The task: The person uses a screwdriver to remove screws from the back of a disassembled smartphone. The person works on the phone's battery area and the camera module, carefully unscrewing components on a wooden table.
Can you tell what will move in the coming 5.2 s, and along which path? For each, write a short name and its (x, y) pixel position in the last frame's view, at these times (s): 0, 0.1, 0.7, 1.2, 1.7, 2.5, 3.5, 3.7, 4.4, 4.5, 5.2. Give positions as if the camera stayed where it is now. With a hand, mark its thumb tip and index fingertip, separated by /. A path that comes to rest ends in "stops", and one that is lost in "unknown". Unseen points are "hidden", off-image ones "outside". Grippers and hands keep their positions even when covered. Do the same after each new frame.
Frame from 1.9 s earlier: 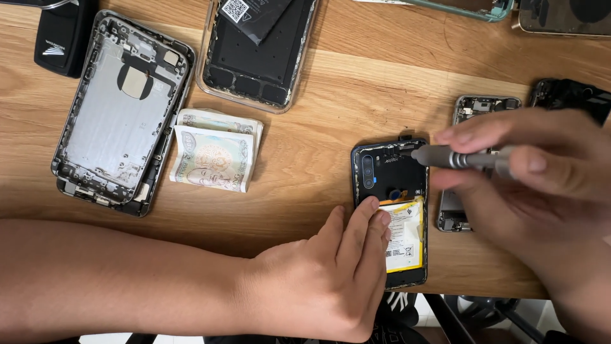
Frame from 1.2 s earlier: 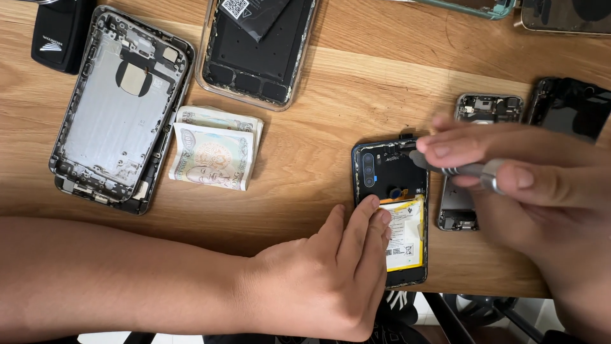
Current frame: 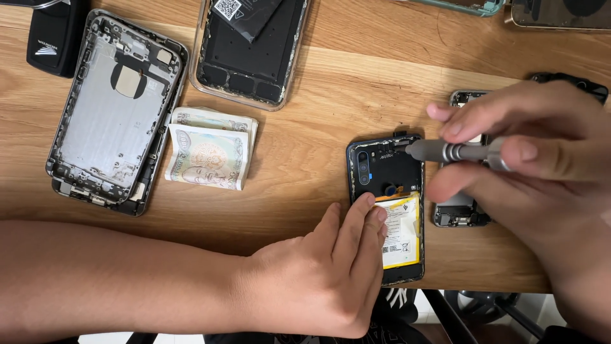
gray precision screwdriver with silver rings: (456, 152) (454, 154) (457, 153) (501, 131) (478, 144) (481, 138) (486, 132) (472, 149) (486, 133) (480, 144) (473, 146)
right hand: (422, 178)/(493, 154) (454, 181)/(497, 152) (418, 174)/(493, 143) (457, 150)/(510, 115) (440, 171)/(507, 134) (444, 162)/(519, 127) (447, 160)/(533, 114) (475, 159)/(500, 153) (487, 141)/(520, 114) (453, 173)/(506, 149) (484, 146)/(505, 143)

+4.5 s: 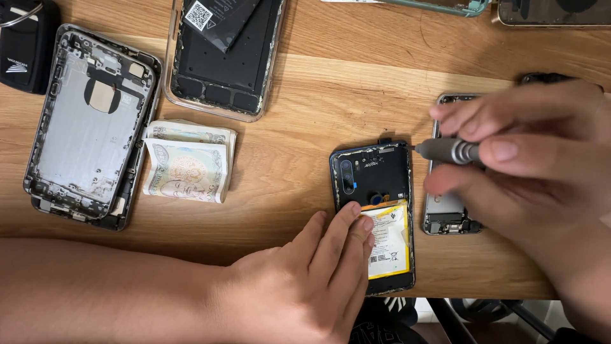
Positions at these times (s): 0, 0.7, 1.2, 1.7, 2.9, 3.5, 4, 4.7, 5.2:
gray precision screwdriver with silver rings: (462, 152) (455, 153) (459, 148) (443, 164) (465, 153) (454, 157) (465, 157) (455, 172) (458, 174)
left hand: (360, 285)/(369, 241) (358, 290)/(369, 241) (358, 285)/(368, 240) (358, 292)/(368, 241) (361, 301)/(366, 239) (354, 292)/(367, 244) (360, 297)/(367, 240) (355, 285)/(366, 241) (358, 296)/(365, 242)
right hand: (436, 182)/(488, 159) (468, 153)/(486, 152) (462, 177)/(493, 143) (437, 163)/(465, 183) (467, 165)/(477, 172) (451, 185)/(488, 157) (457, 182)/(497, 178) (471, 197)/(464, 200) (487, 185)/(450, 203)

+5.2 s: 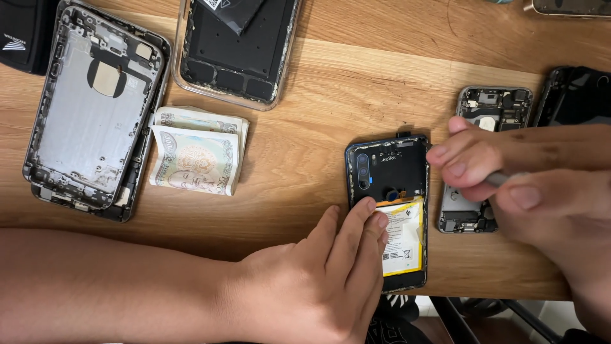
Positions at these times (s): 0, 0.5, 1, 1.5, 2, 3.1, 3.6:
gray precision screwdriver with silver rings: (482, 172) (494, 161) (497, 142) (499, 139) (499, 132) (507, 135) (506, 138)
left hand: (377, 296)/(383, 240) (377, 291)/(385, 240) (373, 291)/(384, 240) (378, 295)/(383, 239) (376, 285)/(384, 240) (376, 278)/(386, 244) (378, 275)/(388, 246)
right hand: (515, 184)/(472, 201) (538, 185)/(526, 186) (465, 155)/(478, 140) (482, 162)/(512, 130) (493, 143)/(546, 117) (452, 159)/(587, 121) (486, 143)/(589, 119)

